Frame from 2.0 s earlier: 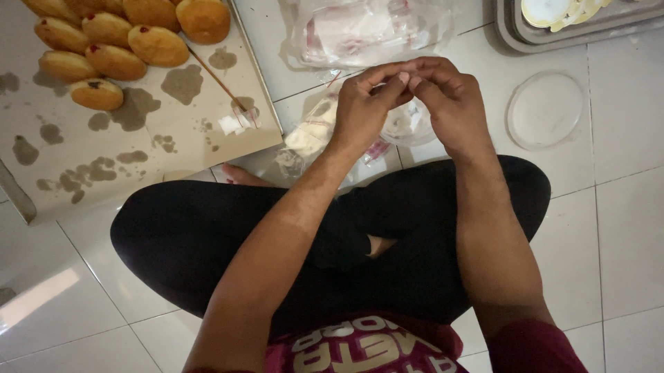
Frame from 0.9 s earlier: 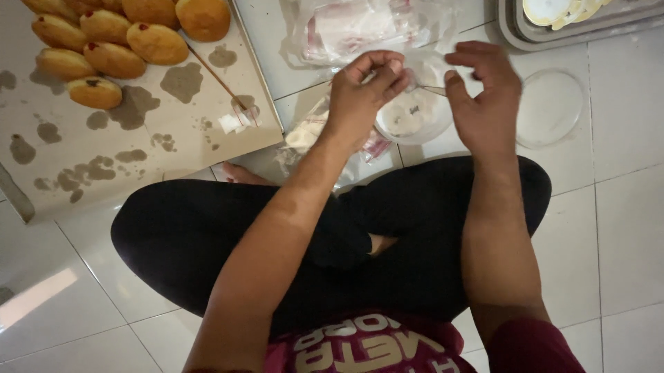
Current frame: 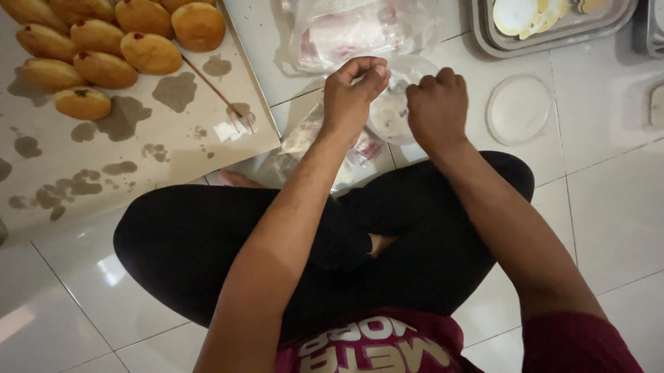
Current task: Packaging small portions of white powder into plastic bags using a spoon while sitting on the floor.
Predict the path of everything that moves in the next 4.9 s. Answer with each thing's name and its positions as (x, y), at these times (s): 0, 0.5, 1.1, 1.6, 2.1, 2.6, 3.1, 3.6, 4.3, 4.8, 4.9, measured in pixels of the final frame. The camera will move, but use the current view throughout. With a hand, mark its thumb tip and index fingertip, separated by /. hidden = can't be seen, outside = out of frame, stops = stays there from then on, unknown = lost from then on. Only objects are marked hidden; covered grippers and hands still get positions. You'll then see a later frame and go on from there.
small clear plastic bag: (388, 78) (389, 77) (392, 80) (406, 94) (410, 101) (414, 104) (423, 100) (422, 97) (431, 97) stops
metal spoon with white handle: hidden hidden (411, 94) (447, 98) (443, 101) (440, 104) (469, 89) (468, 95) (480, 93) (479, 100) (474, 103)
left hand: (382, 69)/(385, 67) (384, 69)/(387, 65) (387, 72)/(390, 70) (401, 85)/(405, 79) (409, 91)/(411, 84) (411, 96)/(414, 90) (419, 89)/(421, 88) (418, 86)/(419, 82) (429, 87)/(428, 83) stops
right hand: (423, 104)/(421, 103) (413, 96)/(411, 107) (426, 97)/(414, 94) (458, 102)/(448, 96) (454, 105)/(446, 103) (452, 109)/(447, 104) (472, 87)/(486, 73) (475, 95)/(478, 88) (487, 91)/(492, 86) (485, 104)/(484, 103) (480, 111)/(479, 110)

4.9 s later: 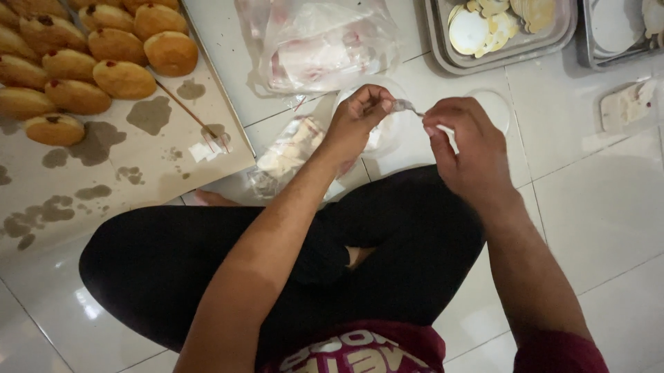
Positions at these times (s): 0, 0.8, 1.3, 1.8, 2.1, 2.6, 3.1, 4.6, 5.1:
small clear plastic bag: (392, 111) (388, 104) (373, 88) (367, 79) (371, 81) (371, 84) (378, 98) (388, 111) (387, 111)
metal spoon with white handle: (424, 116) (463, 103) (406, 105) (389, 100) (388, 101) (405, 105) (451, 99) (414, 114) (428, 107)
left hand: (391, 102)/(392, 98) (383, 95)/(380, 100) (369, 81)/(365, 81) (358, 75)/(354, 74) (361, 78)/(359, 78) (362, 78)/(361, 78) (373, 90)/(373, 92) (385, 101)/(384, 99) (383, 100)/(383, 98)
right hand: (430, 123)/(429, 123) (475, 100)/(482, 98) (414, 103)/(413, 98) (389, 99)/(389, 95) (389, 100)/(386, 95) (417, 100)/(416, 98) (470, 97)/(473, 92) (424, 119)/(423, 117) (436, 108)/(436, 105)

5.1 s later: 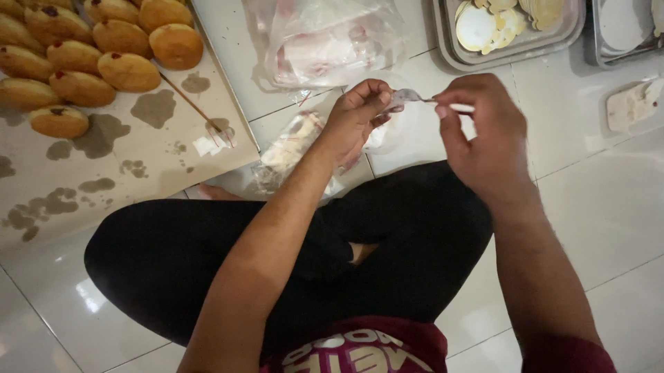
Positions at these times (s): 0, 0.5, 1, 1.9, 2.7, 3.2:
small clear plastic bag: (392, 106) (382, 96) (392, 99) (387, 105) (379, 114) (387, 117)
metal spoon with white handle: (436, 102) (402, 118) (404, 109) (411, 91) stops
left hand: (389, 94)/(389, 93) (376, 86)/(377, 82) (384, 90)/(385, 88) (372, 102)/(376, 100) (368, 108)/(370, 108) (383, 107)/(383, 104)
right hand: (444, 102)/(444, 99) (411, 108)/(410, 107) (408, 99)/(408, 98) (401, 96)/(401, 100) (389, 113)/(395, 93) (396, 110)/(396, 113)

